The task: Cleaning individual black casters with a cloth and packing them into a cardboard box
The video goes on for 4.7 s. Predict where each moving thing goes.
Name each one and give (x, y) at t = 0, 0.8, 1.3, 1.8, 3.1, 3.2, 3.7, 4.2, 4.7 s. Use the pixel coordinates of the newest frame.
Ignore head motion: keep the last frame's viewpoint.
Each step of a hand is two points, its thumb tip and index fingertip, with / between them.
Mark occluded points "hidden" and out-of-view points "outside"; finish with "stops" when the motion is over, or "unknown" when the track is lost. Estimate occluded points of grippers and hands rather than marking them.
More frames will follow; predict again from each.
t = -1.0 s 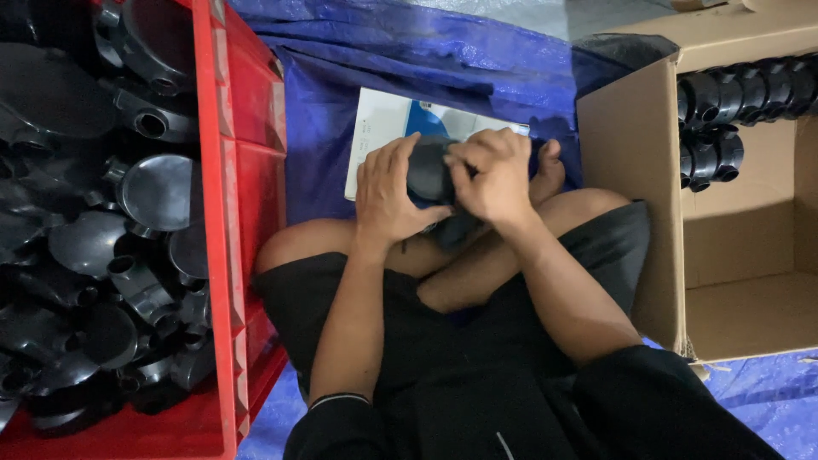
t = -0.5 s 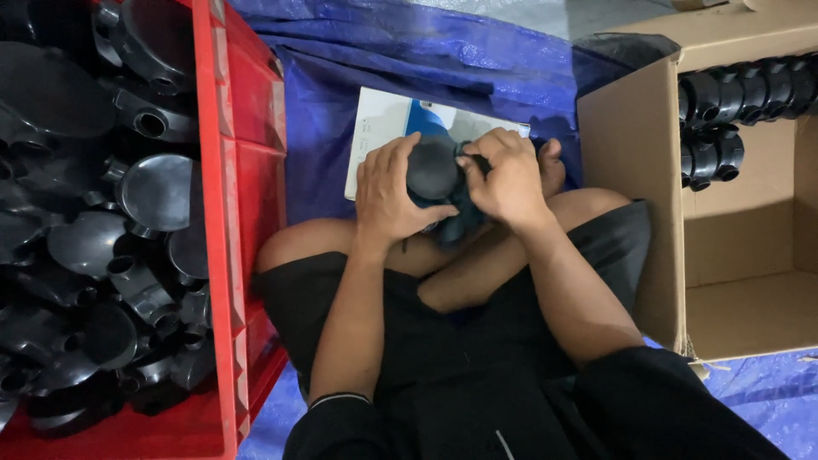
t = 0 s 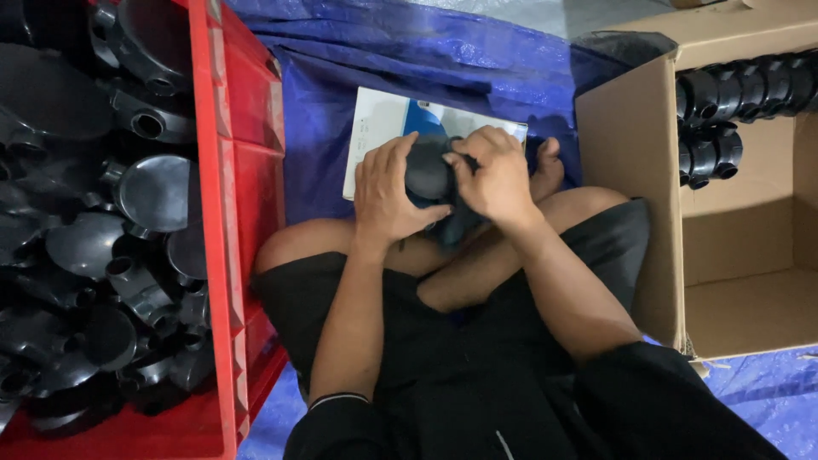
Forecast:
dark blue-grey cloth: (459, 215) (455, 215) (439, 145) (443, 162) (450, 215) (443, 216) stops
left hand: (449, 210)/(416, 133) (442, 215)/(416, 134) (428, 201)/(397, 125) (427, 211)/(407, 132) (440, 213)/(416, 132) (438, 211)/(414, 134) (432, 209)/(413, 133) (436, 208)/(408, 127) (435, 206)/(404, 129)
right hand: (450, 157)/(455, 151) (442, 151)/(441, 137) (412, 181)/(399, 163) (434, 208)/(433, 205) (444, 153)/(439, 123) (418, 180)/(409, 148) (419, 181)/(405, 152) (430, 163)/(423, 135) (429, 166)/(419, 135)

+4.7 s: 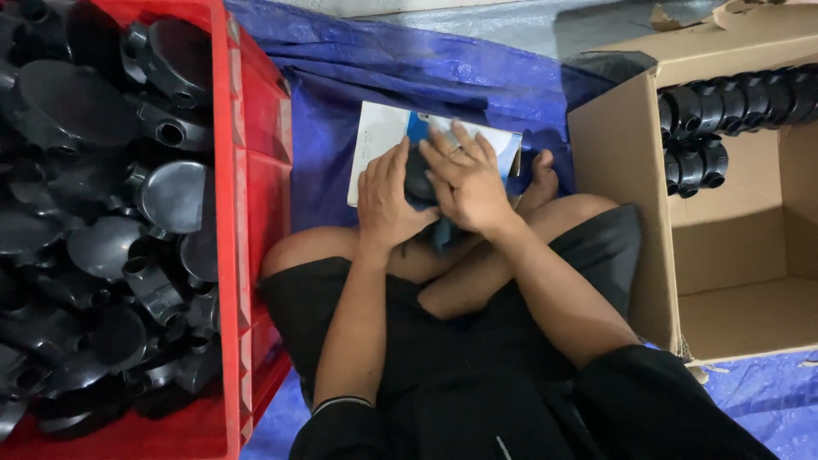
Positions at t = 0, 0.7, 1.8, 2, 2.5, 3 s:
round black plastic caster: (423, 175) (408, 166) (419, 166) (420, 165) (484, 166) (717, 158)
left hand: (436, 211)/(406, 138) (444, 205)/(376, 140) (444, 210)/(390, 142) (448, 208)/(401, 143) (507, 219)/(477, 138) (703, 227)/(745, 127)
right hand: (429, 172)/(420, 144) (453, 169)/(436, 128) (443, 168)/(455, 129) (445, 166)/(457, 129) (509, 170)/(528, 133) (729, 174)/(763, 141)

